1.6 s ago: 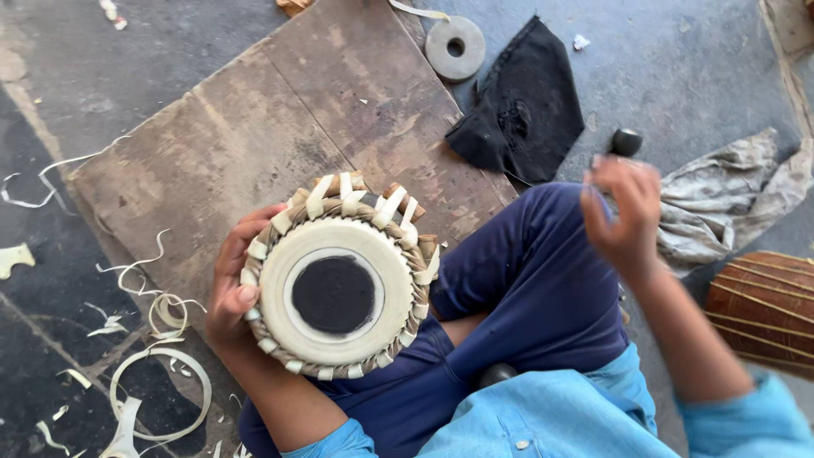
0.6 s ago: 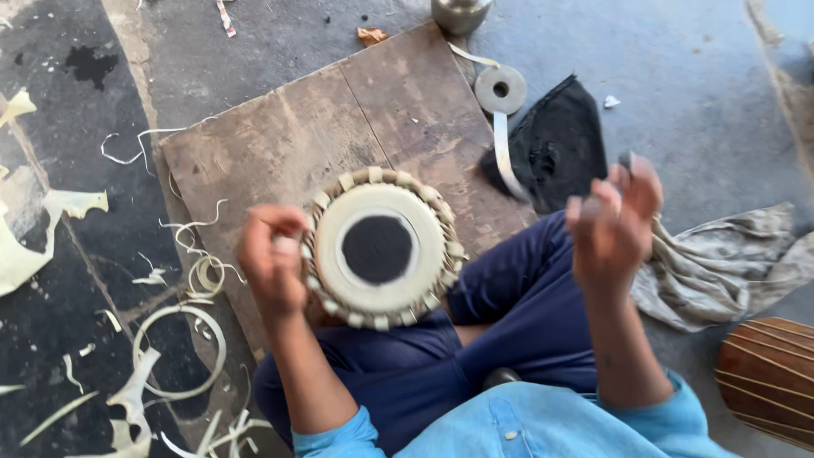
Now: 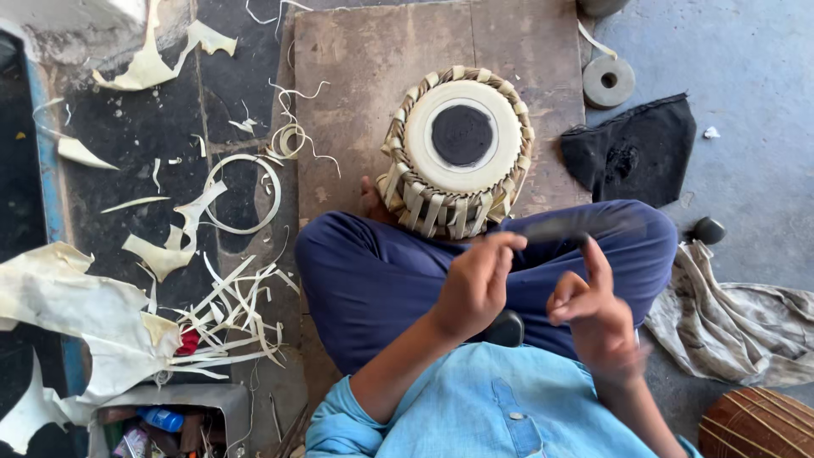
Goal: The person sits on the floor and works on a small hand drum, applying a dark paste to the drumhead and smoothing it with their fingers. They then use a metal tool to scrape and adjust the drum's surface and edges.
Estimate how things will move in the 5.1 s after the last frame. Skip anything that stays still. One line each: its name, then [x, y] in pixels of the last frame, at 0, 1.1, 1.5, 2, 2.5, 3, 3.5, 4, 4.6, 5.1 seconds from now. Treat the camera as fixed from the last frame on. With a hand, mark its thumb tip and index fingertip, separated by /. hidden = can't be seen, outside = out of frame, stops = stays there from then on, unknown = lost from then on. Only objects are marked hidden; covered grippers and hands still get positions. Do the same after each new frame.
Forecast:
thin flexible metal scraper strip: [572, 229] [574, 214] [590, 208] [590, 243] [600, 261] [646, 259] [669, 257] [666, 260] [641, 187] [610, 187]
left hand: [509, 255]/[520, 245] [501, 235]/[505, 213] [514, 236]/[519, 212] [516, 251]/[524, 233] [525, 262]/[533, 247] [570, 243]/[579, 233] [588, 244]/[599, 234] [587, 244]/[597, 235] [611, 255]/[588, 200] [594, 245]/[579, 237]
right hand: [617, 346]/[558, 312] [659, 268]/[600, 312] [629, 331]/[518, 315] [671, 287]/[634, 334] [611, 255]/[594, 232] [647, 236]/[642, 226] [670, 229]/[653, 224] [674, 232]/[650, 220] [603, 223]/[592, 210] [597, 220]/[587, 210]

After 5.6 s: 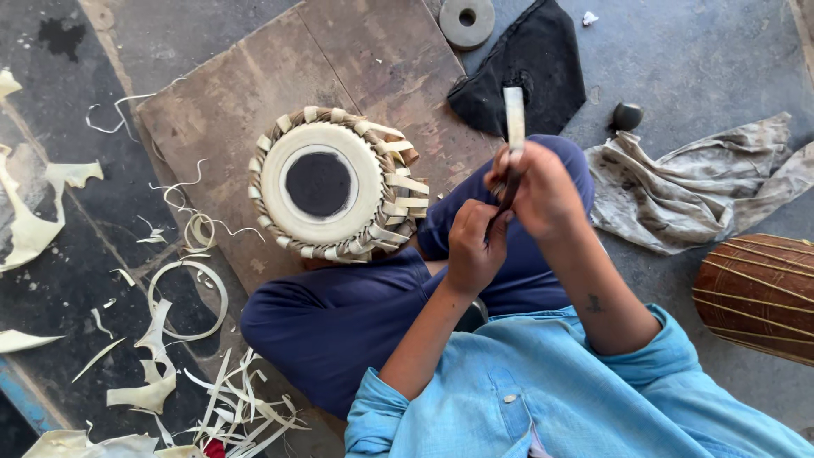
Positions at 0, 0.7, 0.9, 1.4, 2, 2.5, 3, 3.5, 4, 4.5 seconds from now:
thin flexible metal scraper strip: [515, 146] [447, 211] [448, 212] [460, 227] [381, 219] [303, 124] [346, 198] [306, 133] [353, 115] [305, 166]
left hand: [510, 209]/[499, 213] [457, 263]/[446, 267] [451, 266]/[440, 271] [441, 282]/[434, 284] [339, 273]/[321, 264] [257, 183]/[249, 185] [298, 242]/[285, 248] [266, 199]/[257, 205] [301, 246]/[302, 257] [274, 247]/[267, 256]
right hand: [518, 161]/[508, 163] [542, 67]/[539, 65] [530, 75]/[529, 71] [507, 142]/[499, 126] [441, 192]/[431, 186] [396, 126]/[382, 112] [418, 194]/[415, 191] [394, 130]/[379, 119] [391, 196]/[379, 170] [398, 155]/[385, 132]

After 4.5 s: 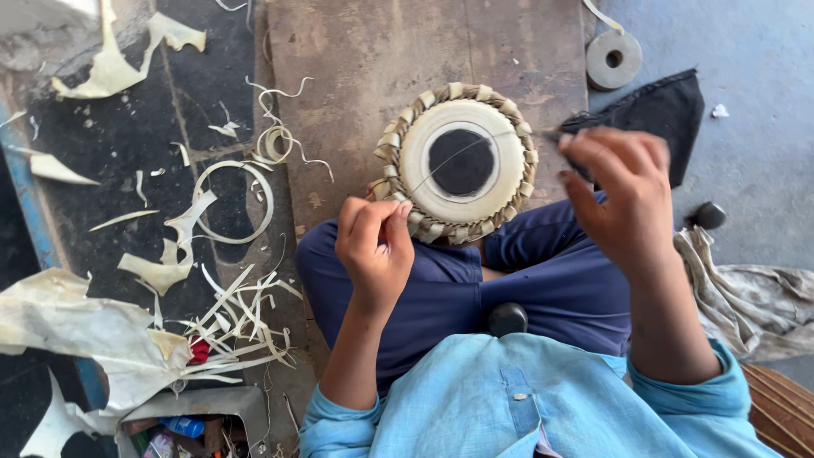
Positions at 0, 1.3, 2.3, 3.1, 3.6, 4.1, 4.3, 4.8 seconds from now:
thin flexible metal scraper strip: [481, 141] [484, 149] [487, 106] [500, 184] [498, 170] [495, 143] [524, 186] [525, 197]
left hand: [407, 203]/[397, 209] [425, 180]/[414, 186] [418, 148]/[408, 153] [430, 204]/[420, 209] [431, 196]/[421, 200] [434, 175]/[424, 179] [455, 213]/[445, 218] [453, 207]/[442, 214]
right hand: [572, 172]/[580, 146] [570, 187]/[552, 158] [563, 141]/[545, 115] [584, 211]/[562, 180] [583, 200]/[562, 171] [585, 176]/[567, 148] [608, 212]/[587, 186] [605, 235]/[585, 201]

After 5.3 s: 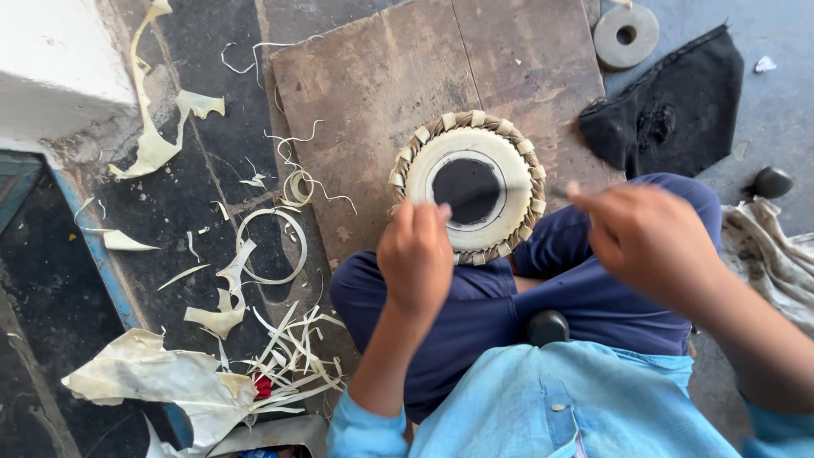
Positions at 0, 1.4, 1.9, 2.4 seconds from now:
thin flexible metal scraper strip: [509, 188] [505, 179] [519, 230] [555, 197]
left hand: [444, 209]/[433, 218] [438, 202]/[428, 211] [454, 258]/[441, 260] [490, 285]/[488, 292]
right hand: [595, 223]/[571, 191] [591, 209]/[568, 182] [613, 254]/[590, 230] [559, 262]/[549, 259]

